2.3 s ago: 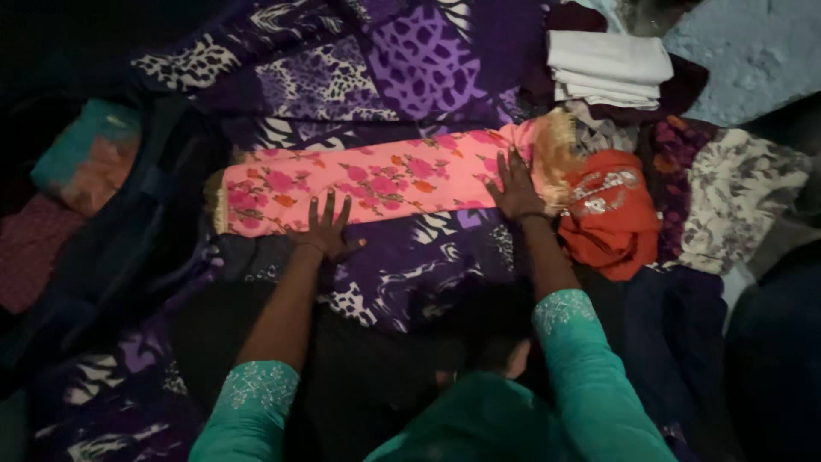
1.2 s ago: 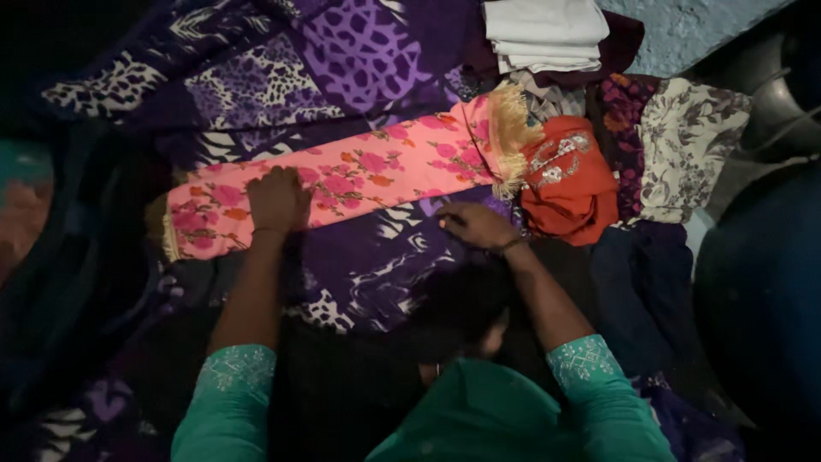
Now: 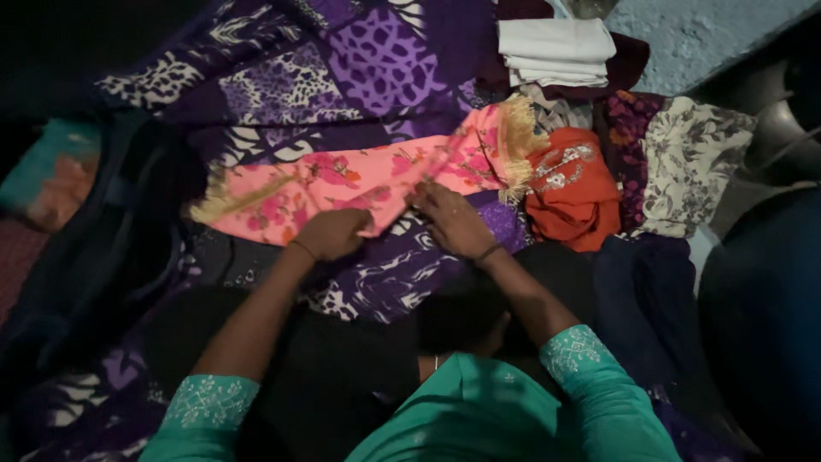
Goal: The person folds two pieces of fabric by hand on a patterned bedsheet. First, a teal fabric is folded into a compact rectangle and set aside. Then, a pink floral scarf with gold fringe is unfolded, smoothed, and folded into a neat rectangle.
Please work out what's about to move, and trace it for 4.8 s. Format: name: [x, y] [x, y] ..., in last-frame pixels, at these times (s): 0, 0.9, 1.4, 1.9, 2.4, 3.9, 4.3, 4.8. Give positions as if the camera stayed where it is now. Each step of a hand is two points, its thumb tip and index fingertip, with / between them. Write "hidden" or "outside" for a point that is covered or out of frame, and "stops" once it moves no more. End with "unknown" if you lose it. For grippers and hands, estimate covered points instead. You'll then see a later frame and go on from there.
pink floral scarf with gold fringe: [366, 186] [395, 227] [399, 274] [390, 126] [404, 120] [412, 180] [415, 178] [409, 172]
left hand: [360, 239]/[366, 225] [305, 261]/[307, 247] [218, 310]/[219, 283] [119, 111]/[107, 108] [194, 203]/[198, 198] [297, 159]/[285, 128] [257, 143]/[247, 141] [249, 141]/[240, 125]
right hand: [431, 227]/[412, 196] [471, 229]/[468, 215] [589, 280]/[578, 262] [672, 79]/[673, 57] [636, 168]/[634, 155] [555, 109]/[556, 98] [573, 94]/[586, 84] [513, 84]/[522, 63]

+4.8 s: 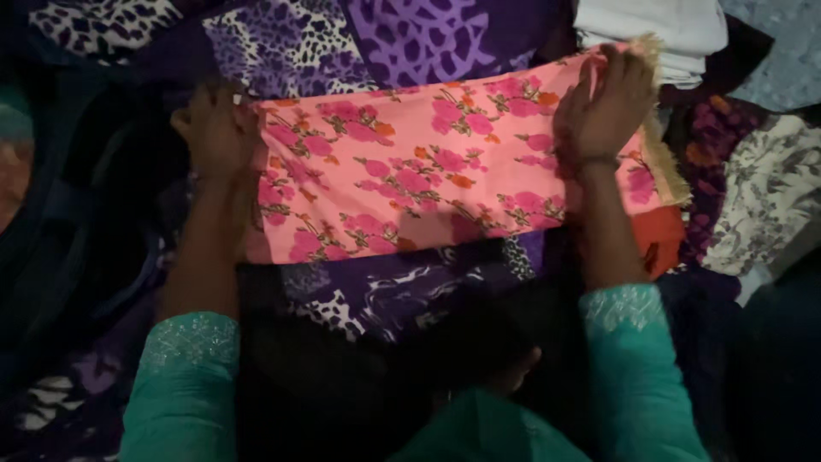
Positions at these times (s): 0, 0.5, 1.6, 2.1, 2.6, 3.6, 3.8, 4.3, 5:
pink floral scarf with gold fringe: [436, 167] [428, 167] [440, 170] [451, 183] [416, 188] [400, 195] [379, 213] [430, 374] [420, 152]
left hand: [249, 113]/[237, 92] [250, 127]/[245, 120] [273, 208]/[275, 202] [270, 209]/[253, 194] [308, 214]/[317, 201] [363, 229]/[358, 218] [298, 227]/[296, 210] [299, 354]/[302, 338] [327, 206]/[314, 224]
right hand: [583, 81]/[602, 57] [571, 204]/[589, 200] [595, 182]/[600, 183] [660, 210]/[659, 191] [520, 181]/[549, 159] [398, 259]/[400, 231] [463, 236]/[465, 216] [582, 357]/[563, 343] [540, 224]/[535, 207]

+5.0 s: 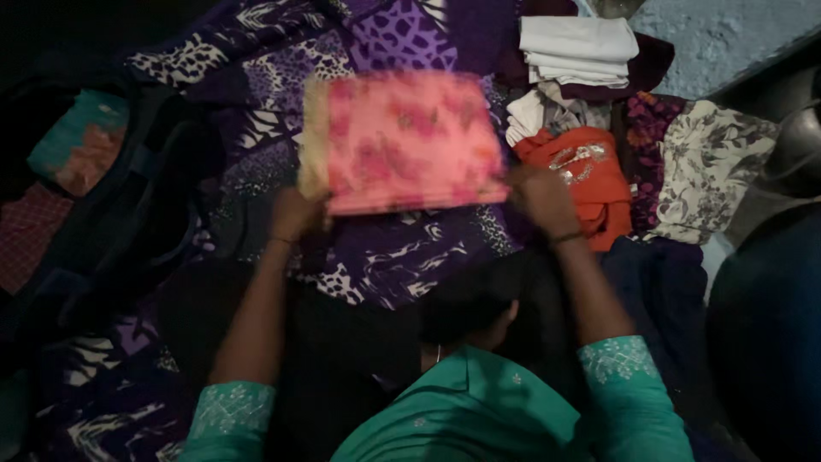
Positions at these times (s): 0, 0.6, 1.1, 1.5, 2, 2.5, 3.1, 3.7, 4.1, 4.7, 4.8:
pink floral scarf with gold fringe: [404, 141] [398, 196] [398, 195] [398, 195] [398, 195] [398, 195] [398, 195] [398, 195] [398, 189] [404, 207] [404, 209]
left hand: [331, 193]/[321, 211] [368, 239]/[354, 201] [388, 262]/[381, 220] [390, 264]/[385, 215] [392, 259]/[387, 212] [390, 256]/[387, 209] [403, 265]/[402, 218] [394, 276]/[405, 221] [391, 268]/[403, 219] [358, 253]/[362, 244] [356, 251]/[358, 242]
right hand: [508, 194]/[502, 180] [452, 227]/[449, 212] [370, 213]/[370, 180] [439, 154]/[451, 128] [468, 180]/[495, 154] [491, 252]/[490, 195] [480, 249]/[456, 212] [474, 241]/[456, 212] [473, 210]/[464, 202] [484, 217]/[481, 213] [487, 214]/[483, 209]

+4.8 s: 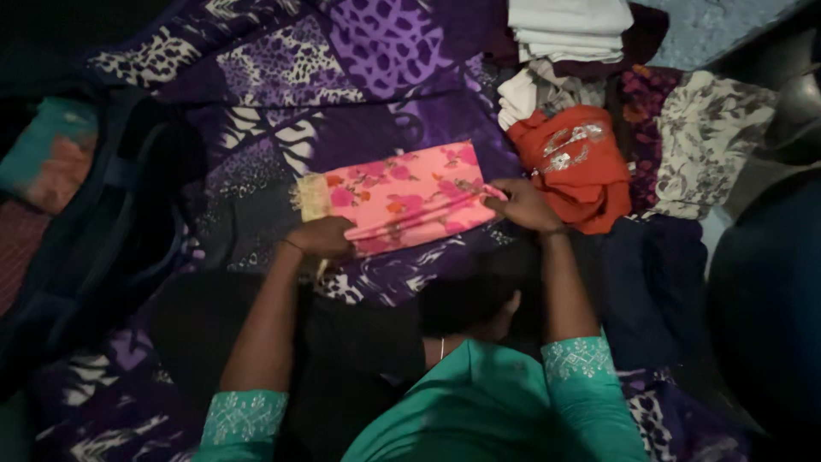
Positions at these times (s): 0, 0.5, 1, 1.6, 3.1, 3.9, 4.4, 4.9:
pink floral scarf with gold fringe: [398, 201] [398, 198] [397, 192] [396, 187] [396, 193] [392, 190] [421, 193] [417, 214]
left hand: [351, 248]/[353, 238] [341, 203]/[335, 194] [335, 175]/[330, 173] [333, 173]/[313, 161] [401, 237]/[379, 188] [356, 242]/[335, 186] [342, 202]/[342, 191] [362, 206]/[343, 180]
right hand: [484, 201]/[480, 196] [471, 170]/[473, 170] [473, 149]/[475, 151] [473, 152]/[483, 138] [473, 184]/[495, 148] [476, 196]/[470, 181] [511, 156]/[505, 150] [493, 172]/[502, 168]

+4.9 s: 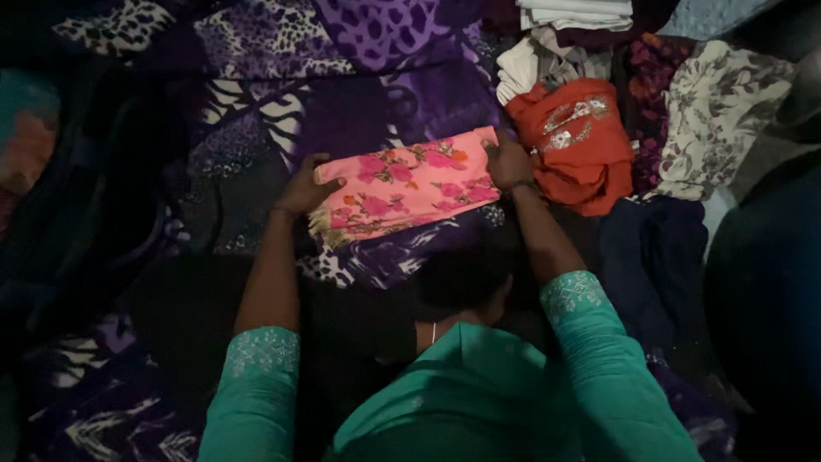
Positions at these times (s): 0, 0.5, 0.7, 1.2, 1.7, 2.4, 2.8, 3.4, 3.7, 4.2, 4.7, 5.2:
pink floral scarf with gold fringe: [404, 186] [406, 180] [406, 180] [406, 180] [405, 178] [384, 184] [366, 193] [361, 196] stops
left hand: [346, 178]/[325, 151] [391, 204]/[379, 161] [393, 206]/[377, 166] [394, 206]/[378, 164] [394, 206]/[377, 163] [352, 140]/[374, 154] [358, 167]/[362, 161] [346, 173]/[335, 162] [387, 182]/[377, 150] [398, 197]/[384, 156] [404, 206]/[385, 157] [390, 192]/[372, 149]
right hand: [483, 142]/[493, 137] [385, 191]/[392, 153] [398, 180]/[408, 146] [477, 142]/[504, 123] [475, 167]/[492, 157] [433, 164]/[440, 141] [365, 214]/[362, 182] [372, 205]/[376, 167] [379, 207]/[380, 175] [377, 209]/[379, 173] [380, 255]/[391, 210] [373, 268]/[389, 230]

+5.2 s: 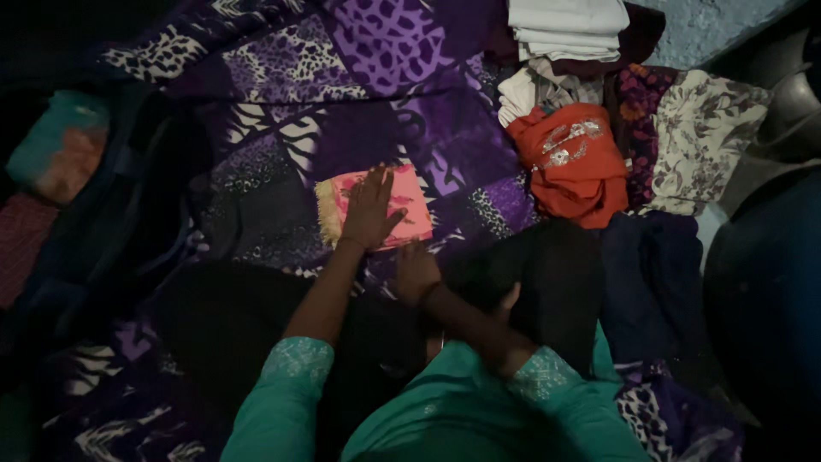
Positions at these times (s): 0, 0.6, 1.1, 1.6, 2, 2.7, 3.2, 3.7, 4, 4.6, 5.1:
pink floral scarf with gold fringe: [375, 208] [375, 211] [375, 211] [375, 211] [375, 211] [370, 210] [365, 205] [389, 222] [389, 215] [377, 207] [398, 205]
left hand: [405, 209]/[389, 169] [364, 203]/[344, 186] [357, 206]/[332, 163] [387, 246]/[381, 190] [391, 263]/[383, 189] [369, 194]/[368, 197] [303, 195]/[367, 174] [336, 200]/[384, 183] [326, 200]/[369, 177] [323, 196]/[356, 174] [349, 190]/[376, 174]
right hand: [387, 282]/[404, 247] [421, 204]/[425, 195] [404, 211]/[405, 184] [388, 216]/[393, 186] [387, 195]/[398, 165] [394, 200]/[404, 183] [354, 279]/[349, 247] [354, 257]/[350, 219] [376, 232]/[378, 187] [408, 208]/[411, 201] [432, 194]/[433, 186]

